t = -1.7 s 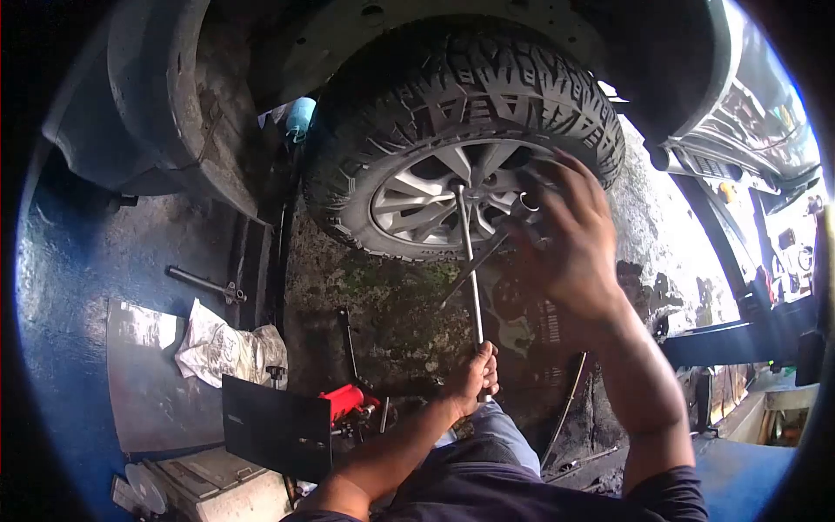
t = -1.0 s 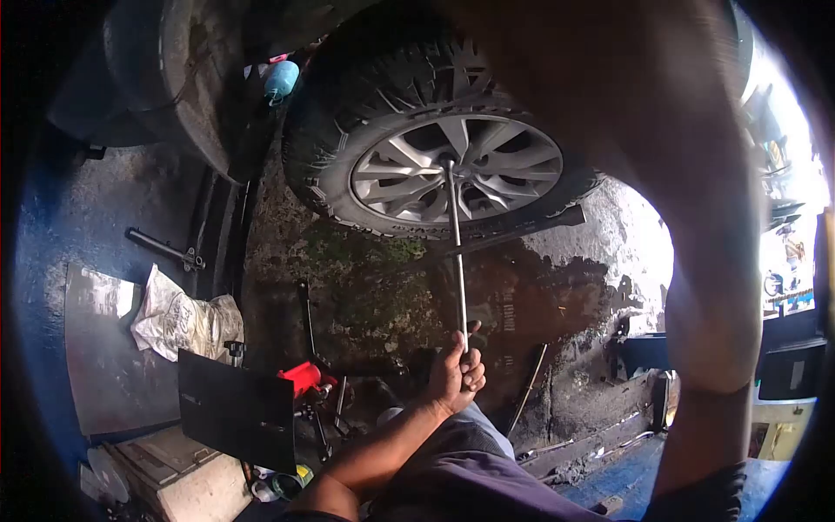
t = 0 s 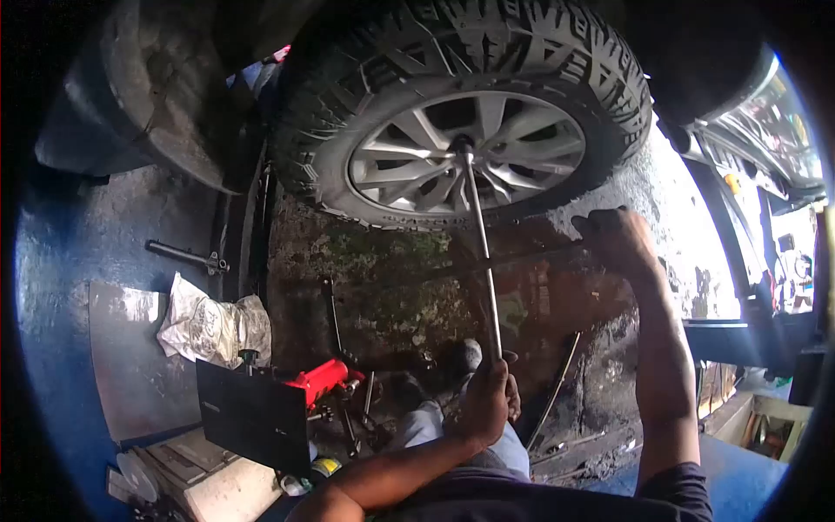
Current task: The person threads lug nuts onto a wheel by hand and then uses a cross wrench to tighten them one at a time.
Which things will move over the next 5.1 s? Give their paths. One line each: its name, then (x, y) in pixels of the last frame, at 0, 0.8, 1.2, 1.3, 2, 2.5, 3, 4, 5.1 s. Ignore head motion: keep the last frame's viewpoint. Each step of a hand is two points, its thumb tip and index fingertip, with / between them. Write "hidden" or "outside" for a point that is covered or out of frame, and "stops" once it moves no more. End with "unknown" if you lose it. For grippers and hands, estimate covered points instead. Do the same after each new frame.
metal cross lug wrench: (487, 264) (515, 252) (515, 246) (516, 246) (525, 253) (510, 255) (500, 286) (503, 259) (466, 277)
left hand: (502, 358)/(515, 358) (529, 333)/(536, 329) (524, 331)/(533, 326) (527, 330)/(536, 327) (529, 330)/(535, 316) (536, 332)/(536, 322) (502, 357)/(512, 353) (511, 323)/(518, 324) (473, 342)/(482, 345)
right hand: (583, 225)/(597, 236) (586, 229)/(593, 237) (621, 221)/(616, 218) (675, 201)/(664, 188) (675, 239)/(652, 223) (497, 255)/(479, 261) (545, 277)/(546, 292) (610, 217)/(612, 227) (557, 246)/(560, 255)

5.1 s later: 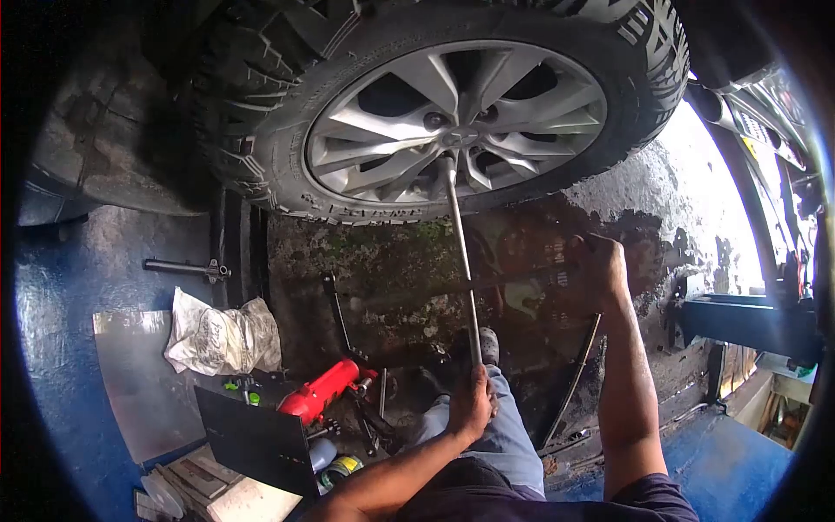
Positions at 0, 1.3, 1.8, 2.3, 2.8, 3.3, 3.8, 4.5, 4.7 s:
metal cross lug wrench: (467, 284) (460, 269) (418, 351) (295, 497) hidden outside outside (509, 355) (498, 298)
left hand: (479, 364)/(491, 363) (477, 349)/(485, 348) (399, 430)/(413, 428) (266, 512)/(319, 497) unknown
right hand: (577, 241)/(581, 250) (557, 230)/(558, 213) (533, 389)/(532, 369) outside outside outside outside (534, 440)/(530, 457) (524, 389)/(526, 414)

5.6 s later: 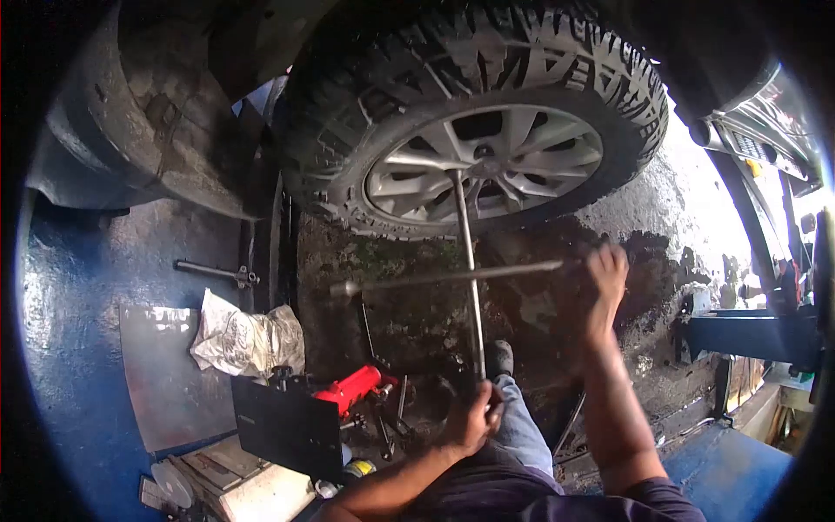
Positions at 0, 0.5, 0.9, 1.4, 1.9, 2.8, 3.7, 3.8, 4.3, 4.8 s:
metal cross lug wrench: (472, 274) (475, 275) (481, 281) (477, 274) (483, 276) (478, 276) (481, 291) (478, 287) (483, 275) hidden
left hand: (482, 379)/(497, 398) (492, 364)/(503, 387) (497, 362)/(499, 385) (488, 340)/(493, 357) (497, 330)/(508, 342) (502, 355)/(504, 381) (501, 381)/(501, 405) (495, 372)/(499, 396) (498, 346)/(504, 370) (504, 345)/(506, 368)
right hand: (553, 272)/(558, 264) (526, 278)/(527, 271) (594, 354)/(602, 344) (584, 405)/(589, 401) (507, 394)/(500, 388) (564, 208)/(581, 222) (571, 271)/(573, 262) (564, 260)/(567, 254) (547, 238)/(555, 235) (457, 269)/(471, 236)

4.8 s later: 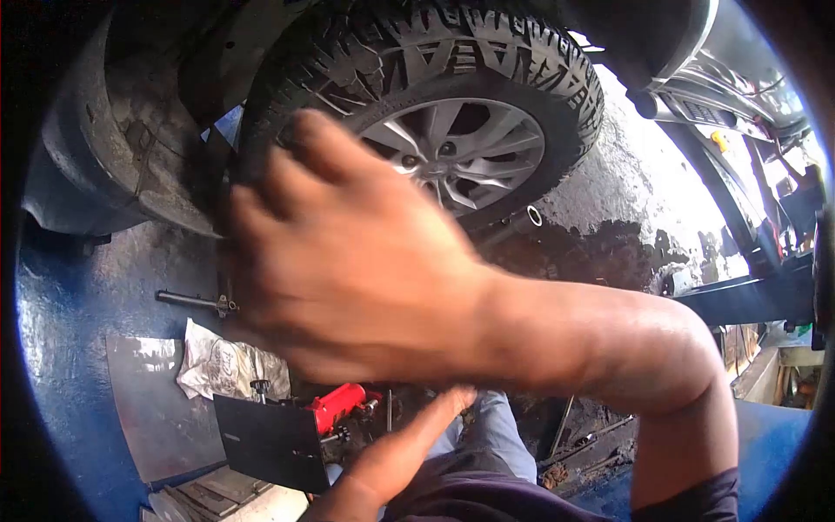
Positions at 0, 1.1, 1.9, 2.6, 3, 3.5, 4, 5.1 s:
metal cross lug wrench: hidden (444, 266) (445, 288) (469, 256) (465, 263) (475, 262) (477, 256) (504, 280)
left hand: (467, 335)/(474, 358) (469, 333)/(477, 356) (473, 355)/(480, 379) (495, 326)/(501, 350) (487, 325)/(494, 350) (504, 321)/(512, 346) (501, 334)/(505, 359) (528, 356)/(536, 376)
right hand: (369, 230)/(384, 203) (485, 221)/(496, 219) (496, 257)/(500, 253) (491, 215)/(500, 213) (496, 243)/(498, 235) (499, 231)/(523, 226) (535, 236)/(543, 229) (592, 235)/(596, 234)

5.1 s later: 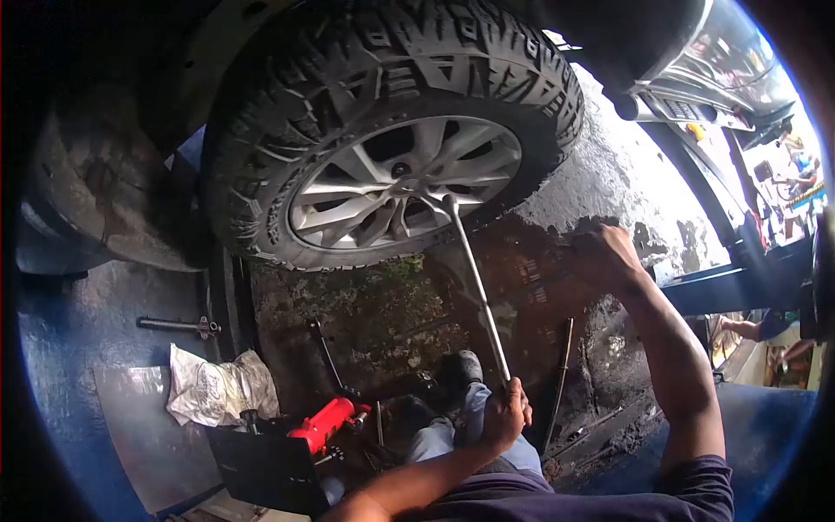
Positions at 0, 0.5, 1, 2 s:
metal cross lug wrench: (484, 303) (471, 275) (473, 274) (501, 397)
left hand: (513, 376)/(522, 395) (503, 357)/(511, 377) (500, 345)/(508, 369) (471, 425)/(470, 437)
right hand: (574, 253)/(578, 250) (560, 214)/(574, 221) (635, 170)/(633, 165) (546, 520)/outside

